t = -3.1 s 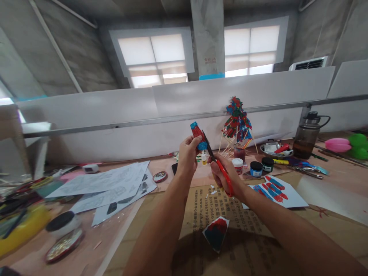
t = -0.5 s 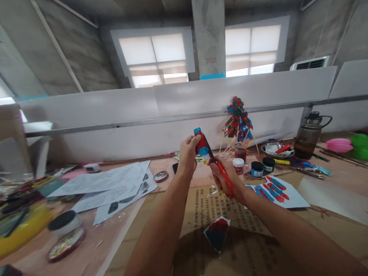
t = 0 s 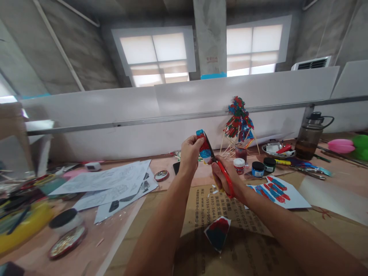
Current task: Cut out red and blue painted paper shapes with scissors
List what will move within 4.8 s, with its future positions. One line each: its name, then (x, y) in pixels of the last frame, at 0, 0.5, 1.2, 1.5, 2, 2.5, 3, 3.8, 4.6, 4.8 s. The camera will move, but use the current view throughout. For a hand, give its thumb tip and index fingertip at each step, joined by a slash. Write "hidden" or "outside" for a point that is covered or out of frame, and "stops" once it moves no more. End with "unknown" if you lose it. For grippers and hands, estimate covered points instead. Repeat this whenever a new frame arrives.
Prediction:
red-handled scissors: (217, 163) (217, 164) (217, 164) (217, 164) (217, 164) (218, 163) (220, 160) (225, 165) (238, 159) (235, 161)
narrow red and blue painted paper strip: (204, 143) (204, 144) (204, 145) (205, 146) (205, 147) (206, 148) (207, 148) (201, 164) (215, 176) (216, 181)
left hand: (205, 139)/(203, 143) (205, 139)/(203, 144) (203, 138)/(200, 144) (204, 139)/(200, 146) (204, 139)/(201, 145) (206, 140)/(203, 146) (208, 140)/(203, 145) (207, 158)/(205, 156) (224, 168)/(220, 168) (225, 175)/(222, 174)
right hand: (211, 163)/(209, 167) (210, 163)/(209, 165) (210, 164)/(209, 167) (211, 164)/(209, 168) (210, 163)/(209, 167) (211, 163)/(209, 167) (212, 161)/(215, 167) (218, 169)/(220, 171) (225, 166)/(227, 157) (224, 168)/(226, 159)

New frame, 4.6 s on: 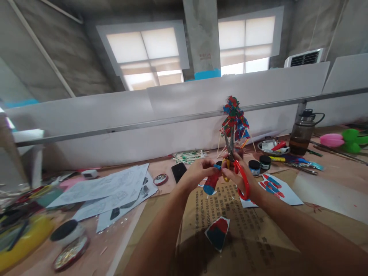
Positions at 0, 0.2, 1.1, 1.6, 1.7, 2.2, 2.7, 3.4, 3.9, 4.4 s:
red-handled scissors: (234, 162) (231, 163) (221, 173) (222, 173) (222, 173) (221, 173) (221, 173) (222, 172) (229, 179) (238, 192)
narrow red and blue painted paper strip: (212, 179) (213, 184) (197, 174) (198, 174) (197, 174) (198, 174) (197, 174) (197, 174) (196, 179) (179, 207)
left hand: (220, 171)/(217, 171) (222, 177)/(219, 177) (205, 165)/(203, 166) (206, 166)/(204, 166) (206, 166)/(204, 166) (206, 166)/(204, 166) (207, 165)/(205, 167) (207, 163)/(203, 165) (203, 170)/(199, 170) (181, 191)/(180, 187)
right hand: (222, 169)/(223, 160) (220, 171)/(222, 162) (217, 179)/(215, 178) (217, 179)/(216, 181) (217, 180)/(216, 181) (217, 179)/(218, 182) (217, 180)/(220, 182) (216, 177)/(221, 181) (218, 176)/(225, 182) (229, 195)/(232, 200)

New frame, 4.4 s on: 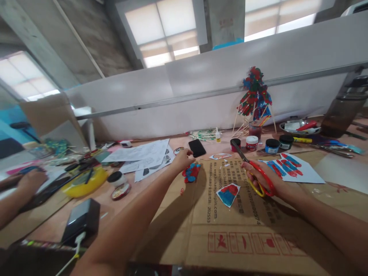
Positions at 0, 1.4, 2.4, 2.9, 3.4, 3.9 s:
red-handled scissors: (251, 166) (251, 167) (239, 186) (239, 184) (239, 178) (234, 182)
left hand: (196, 161)/(195, 157) (233, 199)/(235, 191) (231, 217)/(226, 192) stops
right hand: (241, 168)/(244, 173) (240, 166)/(238, 167) (238, 189)/(231, 182) (239, 188)/(232, 180) (240, 183)/(232, 176) (237, 184)/(230, 178)

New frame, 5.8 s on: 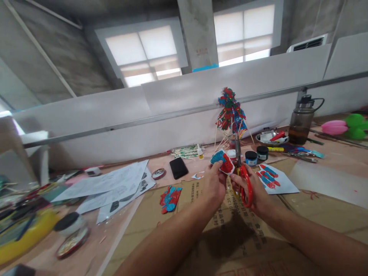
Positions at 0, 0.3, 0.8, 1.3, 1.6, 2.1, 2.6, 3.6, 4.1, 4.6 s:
red-handled scissors: (240, 170) (237, 177) (232, 181) stops
wide red and blue painted paper piece with white edges: (223, 161) (210, 154) stops
left hand: (224, 161)/(220, 160) (212, 154)/(209, 154) (209, 154)/(204, 155) (211, 155)/(207, 156) stops
right hand: (228, 174)/(232, 165) (226, 179)/(224, 169) (225, 184)/(219, 178) (226, 182)/(218, 178) (226, 182)/(218, 179) (226, 182)/(218, 178) (226, 183)/(220, 181) (226, 182)/(222, 184) stops

